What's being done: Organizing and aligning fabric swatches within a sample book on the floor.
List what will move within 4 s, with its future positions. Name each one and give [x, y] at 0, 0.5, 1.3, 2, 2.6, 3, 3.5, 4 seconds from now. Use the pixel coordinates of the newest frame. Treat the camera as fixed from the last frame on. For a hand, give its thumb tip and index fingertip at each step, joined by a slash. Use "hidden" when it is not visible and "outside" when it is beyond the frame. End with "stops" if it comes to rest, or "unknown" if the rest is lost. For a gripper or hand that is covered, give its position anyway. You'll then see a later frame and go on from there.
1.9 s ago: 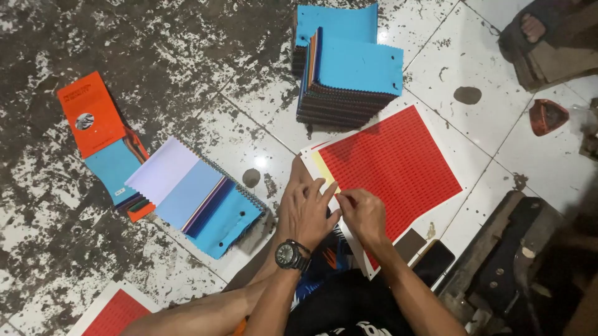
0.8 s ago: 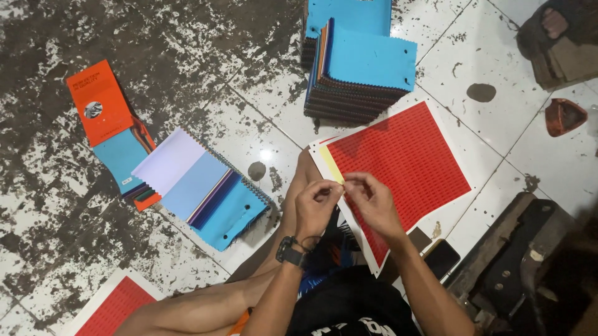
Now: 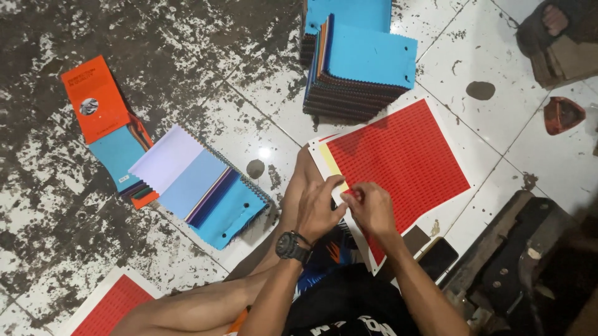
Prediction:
left hand: [345, 206]/[344, 178] [342, 207]/[338, 178] [344, 197]/[335, 173] [345, 192]/[330, 169] [343, 193]/[336, 168] [346, 208]/[342, 172] [348, 212]/[344, 169] [343, 202]/[325, 164]
right hand: [344, 200]/[352, 191] [344, 197]/[347, 195] [351, 202]/[345, 189] [348, 183]/[350, 178] [351, 189]/[349, 187] [345, 201]/[353, 195] [346, 198]/[351, 198] [353, 200]/[357, 191]

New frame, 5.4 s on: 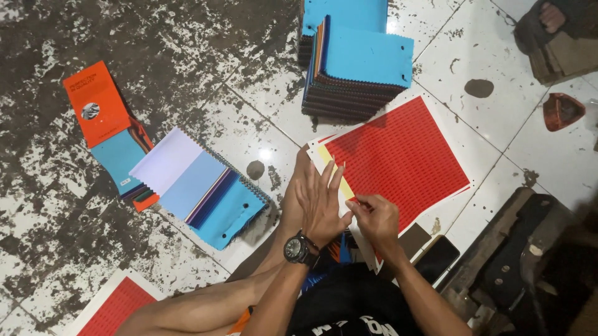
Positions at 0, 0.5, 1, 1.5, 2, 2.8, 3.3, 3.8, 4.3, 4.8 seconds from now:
small red sticker: hidden hidden hidden hidden hidden [346, 189] [268, 202] [139, 220] [143, 211] [155, 195]
left hand: [349, 211]/[341, 165] [349, 211]/[339, 165] [349, 213]/[343, 166] [340, 195]/[325, 158] [343, 196]/[318, 152] [335, 192]/[300, 148] [253, 216]/[267, 204] [126, 231]/[139, 219] [130, 220]/[138, 211] [145, 207]/[153, 202]
right hand: [346, 203]/[354, 197] [349, 203]/[354, 201] [364, 192]/[370, 185] [363, 188]/[364, 177] [351, 192]/[341, 175] [361, 173]/[355, 163] [301, 176]/[295, 169] [169, 198]/[168, 194] [157, 207]/[154, 202] [165, 187]/[166, 186]

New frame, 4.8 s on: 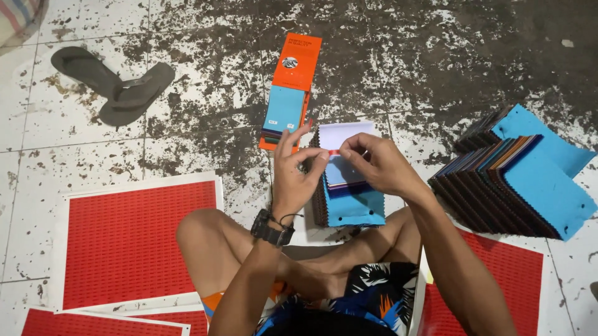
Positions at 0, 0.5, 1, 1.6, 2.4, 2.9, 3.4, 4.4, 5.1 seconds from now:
small red sticker: [334, 152] [326, 132] [326, 129] hidden hidden hidden hidden hidden hidden
small red sticker: hidden hidden hidden hidden hidden hidden hidden [325, 125] [332, 145]
left hand: [326, 154]/[327, 155] [322, 137]/[319, 123] [323, 135]/[320, 125] [323, 131]/[317, 128] [309, 131]/[316, 123] [301, 130]/[311, 110] [314, 139]/[336, 138] [317, 143]/[317, 104] [324, 146]/[323, 121]
right hand: [345, 152]/[341, 152] [336, 133]/[335, 134] [334, 131]/[333, 133] [335, 131]/[334, 123] [336, 130]/[341, 133] [347, 159]/[347, 164] [344, 166]/[345, 160] [351, 145]/[350, 136] [342, 149]/[338, 146]

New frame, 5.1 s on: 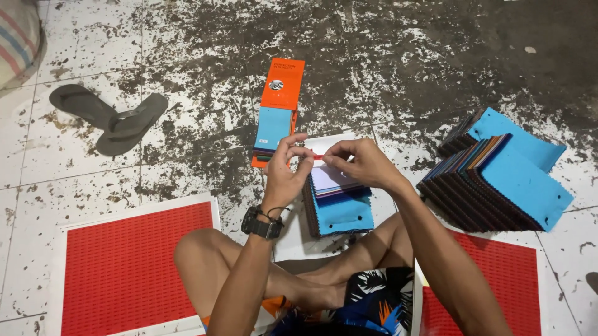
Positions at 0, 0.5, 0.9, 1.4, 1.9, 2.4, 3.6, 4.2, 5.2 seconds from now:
small red sticker: [318, 157] [313, 144] [312, 144] [311, 143] [313, 142] [312, 146] hidden hidden hidden
small red sticker: hidden hidden hidden hidden hidden hidden [317, 158] [322, 156] [311, 143]
left hand: [310, 158]/[307, 135] [309, 156]/[301, 143] [308, 154]/[306, 148] [310, 150]/[306, 152] [308, 152]/[303, 155] [306, 155]/[304, 141] [280, 139]/[301, 128] [303, 150]/[303, 135] [307, 150]/[304, 140]
right hand: [327, 160]/[324, 158] [322, 148]/[318, 147] [318, 150]/[315, 149] [320, 151]/[324, 144] [326, 144]/[326, 141] [327, 145]/[327, 146] [329, 164]/[327, 161] [330, 160]/[326, 159] [318, 148]/[315, 148]

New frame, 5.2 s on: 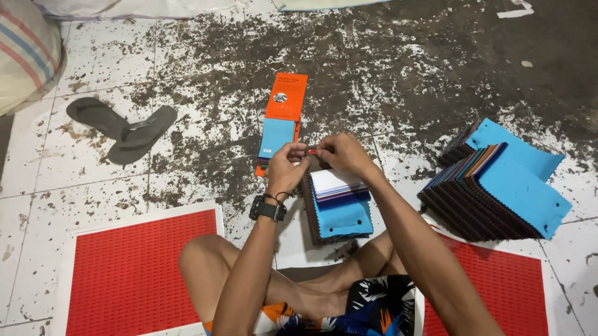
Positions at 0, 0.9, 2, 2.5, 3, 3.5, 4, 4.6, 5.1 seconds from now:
small red sticker: hidden hidden hidden hidden hidden hidden hidden [321, 173] [333, 178]
left hand: [309, 159]/[305, 148] [314, 153]/[307, 149] [307, 157]/[308, 145] [298, 163]/[314, 153] [314, 167]/[314, 157] [311, 164]/[314, 155] [299, 158]/[304, 147] [290, 155]/[302, 141] [305, 158]/[319, 147]
right hand: [319, 156]/[316, 156] [326, 150]/[324, 147] [327, 151]/[326, 150] [334, 160]/[333, 159] [346, 210]/[337, 194] [339, 202]/[337, 195] [338, 204]/[341, 201] [342, 178]/[338, 173] [342, 184]/[338, 181]

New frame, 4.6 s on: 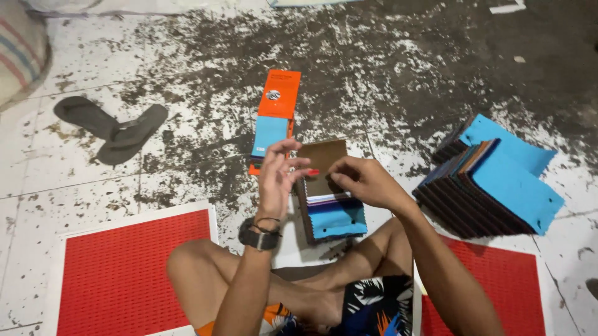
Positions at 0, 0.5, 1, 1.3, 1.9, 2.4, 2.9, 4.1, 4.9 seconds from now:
small red sticker: [313, 173] [324, 178] [326, 166] [308, 153] [305, 152] [306, 149] hidden hidden hidden
left hand: [280, 155]/[293, 141] [296, 158]/[310, 146] [300, 159]/[304, 149] [298, 161]/[294, 144] [301, 158]/[301, 145] [304, 152]/[302, 147] [304, 154]/[302, 148] [290, 158]/[302, 151] [305, 164]/[302, 151]
right hand: [334, 177]/[330, 173] [334, 184]/[329, 181] [334, 171]/[331, 170] [315, 154]/[314, 154] [313, 154]/[313, 155] [314, 157]/[313, 154] [316, 150]/[317, 147] [322, 154]/[324, 149] [330, 212]/[327, 198]

